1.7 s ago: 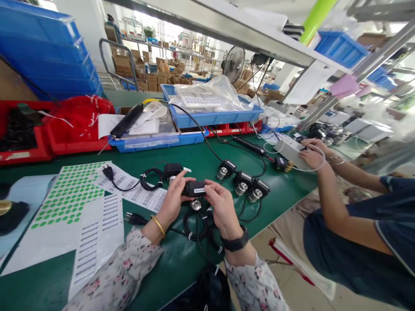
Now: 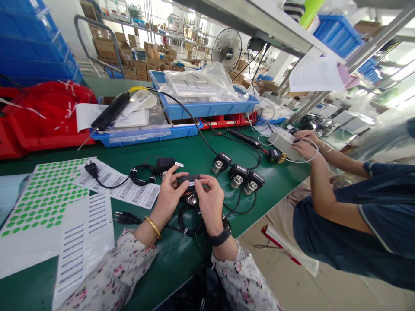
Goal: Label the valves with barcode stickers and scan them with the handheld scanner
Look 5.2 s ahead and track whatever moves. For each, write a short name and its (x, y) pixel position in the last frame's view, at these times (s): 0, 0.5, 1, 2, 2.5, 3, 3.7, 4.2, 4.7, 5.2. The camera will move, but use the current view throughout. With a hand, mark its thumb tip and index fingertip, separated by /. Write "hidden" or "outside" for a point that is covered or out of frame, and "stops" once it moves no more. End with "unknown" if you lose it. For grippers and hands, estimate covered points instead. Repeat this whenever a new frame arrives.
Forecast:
small barcode sticker: (179, 164) (179, 165) (179, 165) (187, 168) (190, 170) stops
left hand: (190, 181)/(179, 167) (190, 182)/(179, 168) (191, 182)/(179, 168) (187, 182)/(186, 170) (186, 181)/(190, 174) (180, 177)/(188, 173) (188, 182)/(188, 174) stops

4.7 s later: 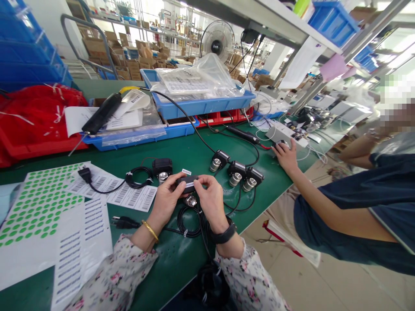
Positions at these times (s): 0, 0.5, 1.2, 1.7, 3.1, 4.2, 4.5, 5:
black solenoid valve with cord: (188, 189) (189, 188) (191, 177) (192, 169) (199, 164) stops
black solenoid valve with cord: (162, 168) (162, 168) (151, 175) (140, 181) (160, 171) (160, 174) stops
small barcode sticker: (189, 185) (191, 184) hidden hidden (203, 159) stops
small barcode sticker: (187, 172) (186, 171) (158, 164) (122, 156) (144, 172) (160, 169) stops
right hand: (197, 181)/(197, 183) (203, 175)/(203, 170) unknown

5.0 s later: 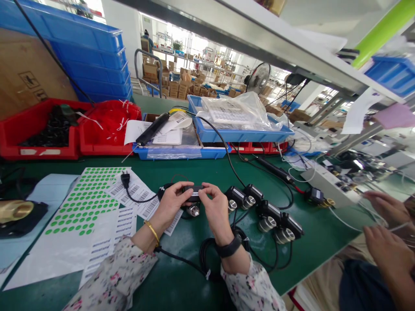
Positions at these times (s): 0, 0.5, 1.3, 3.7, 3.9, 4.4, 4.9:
black solenoid valve with cord: (193, 200) (193, 199) (193, 201) (195, 201) (196, 198) (196, 190) (200, 191)
small barcode sticker: (195, 194) (194, 194) (195, 194) (200, 196) (201, 189) (199, 183) (202, 184)
left hand: (195, 190)/(194, 185) (195, 190)/(192, 186) (196, 191)/(192, 186) (194, 196)/(194, 185) (190, 190)/(191, 179) (166, 186)/(163, 187) (218, 227)/(222, 217)

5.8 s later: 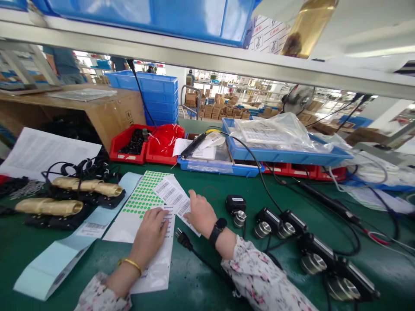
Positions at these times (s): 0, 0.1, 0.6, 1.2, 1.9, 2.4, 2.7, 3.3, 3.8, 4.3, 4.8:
black solenoid valve with cord: (291, 225) (291, 225) (291, 225) (291, 225) (291, 225) (291, 225) (291, 225) (303, 226) (295, 225) (289, 225) (286, 229)
white barcode sheet: (178, 201) (178, 200) (198, 179) (191, 185) (288, 224) (376, 244) outside outside outside (366, 291) outside
right hand: (187, 218)/(189, 196) (186, 215)/(187, 194) (197, 182)/(194, 178) (181, 184)/(184, 185) (284, 218)/(286, 199) (400, 256)/(402, 229) outside outside outside (392, 310)/(388, 300) outside

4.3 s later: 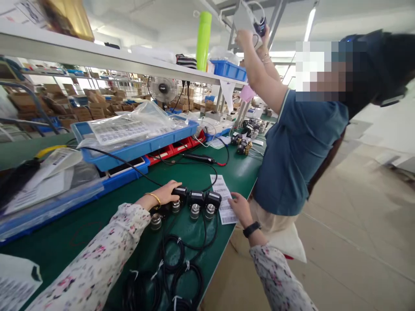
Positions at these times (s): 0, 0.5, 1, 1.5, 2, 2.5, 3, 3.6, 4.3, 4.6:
black solenoid valve with cord: (179, 197) (176, 204) (176, 204) (177, 204) (179, 203) (178, 205) stops
white barcode sheet: (224, 199) (223, 188) (171, 173) (162, 182) stops
left hand: (179, 198)/(183, 185) (173, 205)/(174, 196) (172, 206)/(174, 196) (173, 205)/(171, 197) (176, 209)/(179, 191) (173, 208)/(181, 192) (172, 203)/(179, 192) (173, 204)/(179, 192) stops
right hand: (230, 199)/(229, 195) (233, 178)/(233, 178) (195, 167)/(195, 167) (181, 198)/(179, 198) (180, 198)/(181, 200) (180, 199)/(182, 201) (180, 198)/(180, 201) (179, 199)/(179, 202) (179, 199)/(181, 201) (184, 194)/(188, 193)

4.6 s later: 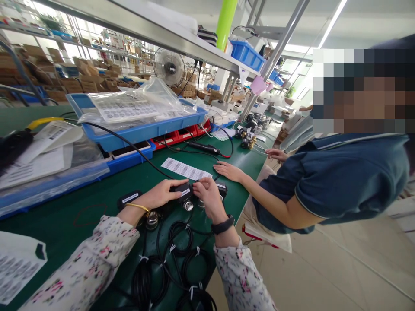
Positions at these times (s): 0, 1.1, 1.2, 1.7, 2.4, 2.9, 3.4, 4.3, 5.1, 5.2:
black solenoid valve with cord: (152, 217) (152, 217) (152, 217) (152, 217) (152, 217) (152, 217) (152, 217) (153, 206) (163, 159) (164, 159)
black solenoid valve with cord: (130, 200) (130, 200) (130, 200) (130, 200) (130, 200) (130, 200) (130, 200) (129, 213) (154, 203) (158, 202)
black solenoid valve with cord: (184, 195) (180, 195) (180, 195) (180, 195) (180, 195) (180, 195) (180, 195) (173, 189) (179, 157) (182, 157)
black solenoid valve with cord: (200, 191) (200, 191) (200, 191) (196, 186) (194, 183) (191, 162) (175, 159) (179, 159) hidden hidden
black solenoid valve with cord: (221, 190) (214, 192) (215, 192) (210, 187) (205, 179) (200, 165) (198, 162) (193, 157) stops
small barcode sticker: (130, 198) (130, 198) (130, 198) (130, 198) (130, 198) (130, 198) (130, 198) hidden (159, 193) (162, 191)
long black screwdriver cable: (147, 159) (143, 156) (142, 155) (141, 151) (129, 146) (122, 146) (118, 146) (136, 155) stops
left hand: (185, 194)/(190, 181) (167, 175)/(169, 177) (169, 171)/(168, 173) (175, 153)/(173, 155) (162, 151)/(162, 151) (156, 150)/(158, 151) (152, 152)/(153, 152) (142, 215)/(140, 190) (160, 218)/(154, 187) (166, 218)/(159, 186)
right hand: (195, 182)/(197, 181) (212, 197)/(211, 185) (212, 198)/(213, 186) (197, 197)/(201, 177) (200, 192)/(201, 186) (194, 172)/(197, 167) (180, 167)/(181, 158) (168, 202)/(172, 176) (169, 172)/(168, 160) (172, 178)/(171, 167)

